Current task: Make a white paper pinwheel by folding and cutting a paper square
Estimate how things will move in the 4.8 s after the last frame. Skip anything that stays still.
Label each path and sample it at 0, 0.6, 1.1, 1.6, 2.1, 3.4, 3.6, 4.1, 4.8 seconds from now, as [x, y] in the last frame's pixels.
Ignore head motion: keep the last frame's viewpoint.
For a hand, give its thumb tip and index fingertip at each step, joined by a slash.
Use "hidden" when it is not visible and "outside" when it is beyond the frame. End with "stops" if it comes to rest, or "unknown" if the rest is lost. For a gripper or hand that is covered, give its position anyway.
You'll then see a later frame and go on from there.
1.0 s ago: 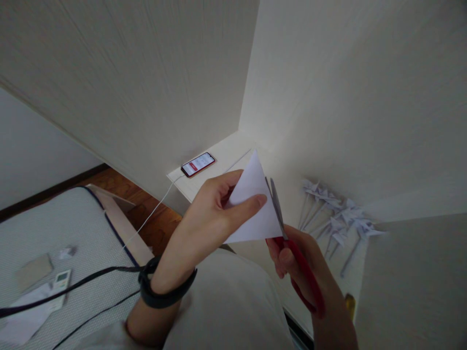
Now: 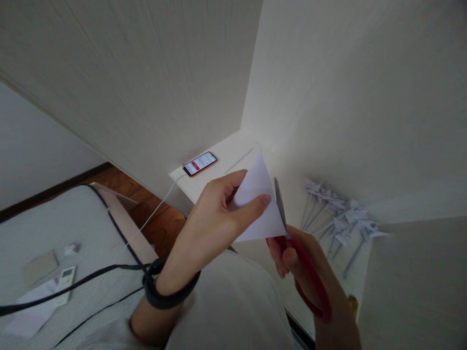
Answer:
white paper square: [260, 204] [260, 204] [260, 204] [260, 205] [261, 205] [248, 232] [248, 233] [268, 217] [269, 206]
red-handled scissors: [289, 243] [289, 243] [288, 242] [288, 242] [287, 241] [300, 232] [300, 233] [317, 223] [317, 217]
left hand: [272, 196]/[260, 204] [273, 196]/[263, 204] [273, 197]/[262, 204] [273, 197]/[267, 202] [272, 196]/[267, 201] [269, 187]/[267, 206] [267, 187]/[266, 203] [273, 196]/[268, 209] [270, 189]/[259, 202]
right hand: [289, 249]/[269, 248] [285, 248]/[266, 250] [284, 243]/[277, 265] [282, 246]/[276, 269] [274, 242]/[276, 265] [264, 242]/[279, 252] [265, 243]/[278, 252] [275, 228]/[286, 240] [284, 217]/[284, 226]

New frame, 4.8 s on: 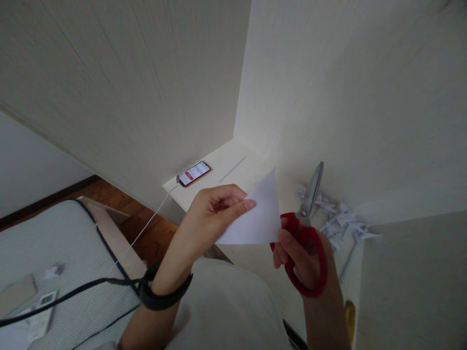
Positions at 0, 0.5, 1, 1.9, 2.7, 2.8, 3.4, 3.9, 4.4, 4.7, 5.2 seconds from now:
white paper square: [258, 218] [259, 206] [251, 195] [252, 187] [258, 192] [257, 189] [239, 193] [227, 202] [246, 241] [247, 234] [242, 224]
red-handled scissors: [304, 227] [317, 219] [316, 206] [315, 204] [311, 207] [312, 208] [298, 220] [291, 225] [302, 193] [309, 193] [311, 189]
left hand: [258, 202]/[249, 215] [251, 201]/[244, 217] [231, 197]/[225, 209] [249, 215]/[245, 171] [262, 221]/[260, 181] [258, 218]/[256, 181] [212, 186]/[220, 192] [226, 194]/[223, 195] [243, 218]/[239, 224] [237, 205]/[232, 236] [223, 196]/[220, 229]
right hand: [273, 228]/[274, 236] [280, 214]/[280, 225] [274, 204]/[275, 217] [271, 200]/[277, 219] [266, 215]/[269, 217] [269, 212]/[271, 218] [264, 221]/[269, 237] [262, 230]/[265, 241] [266, 202]/[267, 203] [271, 201]/[275, 203] [279, 194]/[278, 207]

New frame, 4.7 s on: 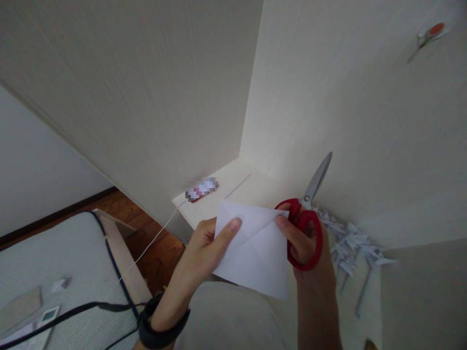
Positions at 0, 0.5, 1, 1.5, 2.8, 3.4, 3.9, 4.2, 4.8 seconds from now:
white paper square: [252, 246] [248, 237] [250, 219] [244, 240] [250, 230] [253, 219] [244, 214] [241, 225] [250, 231]
red-handled scissors: hidden [299, 199] [303, 208] [287, 218] [294, 219] [302, 224] [294, 226] [299, 223] [291, 223]
left hand: [244, 219]/[239, 248] [232, 211]/[228, 241] [236, 214]/[234, 206] [241, 217]/[234, 202] [250, 228]/[246, 221] [253, 222]/[248, 208] [244, 212]/[235, 203] [245, 221]/[235, 208] [249, 223]/[244, 213]
right hand: [273, 216]/[276, 219] [280, 210]/[280, 222] [285, 216]/[286, 224] [271, 232]/[273, 239] [280, 229]/[278, 231] [282, 225]/[283, 235] [282, 228]/[278, 243] [291, 224]/[283, 234] [275, 228]/[278, 241]

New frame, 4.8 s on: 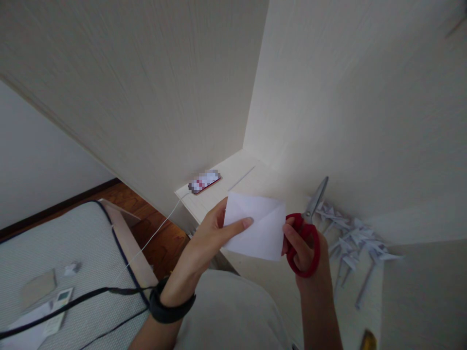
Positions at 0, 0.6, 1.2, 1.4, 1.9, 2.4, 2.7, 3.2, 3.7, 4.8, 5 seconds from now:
white paper square: [255, 227] [260, 222] [252, 216] [248, 213] [243, 208] [244, 210] [248, 212] [255, 220] [258, 223] [251, 217] [251, 215]
red-handled scissors: [306, 223] [307, 217] [300, 217] [283, 234] [279, 241] [280, 243] stops
left hand: [254, 218]/[249, 207] [240, 199]/[246, 207] [255, 216]/[250, 209] [252, 213]/[246, 206] [245, 209]/[240, 202] [244, 209]/[241, 203] [244, 214]/[242, 205] [254, 221]/[250, 211] [232, 201]/[249, 204] [243, 209]/[240, 206] [244, 210]/[242, 207]
right hand: [281, 224]/[283, 237] [286, 220]/[286, 232] [285, 220]/[282, 228] [279, 234]/[281, 233] [278, 242]/[282, 236] unknown

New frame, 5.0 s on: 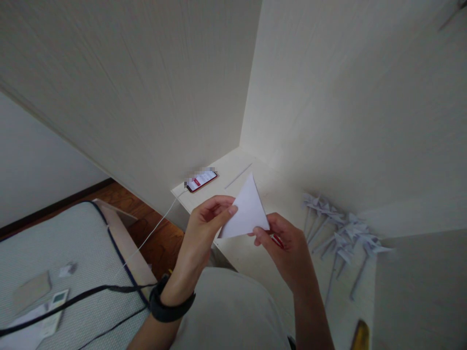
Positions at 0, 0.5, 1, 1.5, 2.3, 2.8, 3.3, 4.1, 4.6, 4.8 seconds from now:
white paper square: [247, 212] [245, 213] [245, 212] [248, 212] [245, 223] [239, 234] [241, 237] [237, 237] [245, 227] [253, 237]
left hand: [239, 207]/[237, 204] [240, 210]/[237, 213] [240, 211]/[236, 215] [244, 210]/[239, 217] [242, 211]/[240, 221] [248, 218]/[245, 215] [234, 206]/[236, 207] [222, 201]/[230, 208] [240, 214]/[237, 222] [251, 225]/[248, 235]
right hand: [253, 229]/[256, 237] [256, 225]/[256, 236] [256, 226]/[257, 239] [266, 222]/[259, 236] [265, 231]/[263, 250] [259, 237]/[258, 257] [261, 238]/[262, 260] [260, 236]/[259, 258] [265, 230]/[259, 228] [263, 229]/[261, 222]

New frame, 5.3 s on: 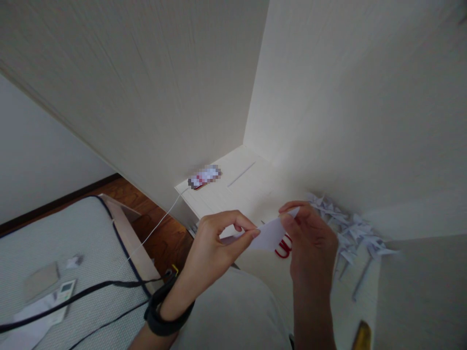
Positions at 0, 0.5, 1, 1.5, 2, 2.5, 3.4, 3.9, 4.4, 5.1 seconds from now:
white paper square: [266, 235] [258, 228] [255, 230] [257, 227] [254, 225] [258, 230] [271, 233] [268, 239] [267, 235] [252, 241]
left hand: [257, 229]/[253, 239] [246, 226]/[247, 234] [250, 228]/[251, 233] [250, 229]/[252, 232] [240, 221]/[244, 224] [250, 227]/[256, 231] [256, 230]/[257, 223] [249, 231]/[249, 238] [250, 235]/[249, 223] [239, 228]/[240, 234]
right hand: [282, 213]/[283, 222] [289, 215]/[296, 209] [262, 222]/[259, 227] [279, 219]/[277, 223] [274, 220]/[275, 221] [268, 224]/[265, 228] [305, 225]/[305, 230] [297, 229]/[296, 233] [294, 227]/[294, 232] [292, 226]/[293, 232]

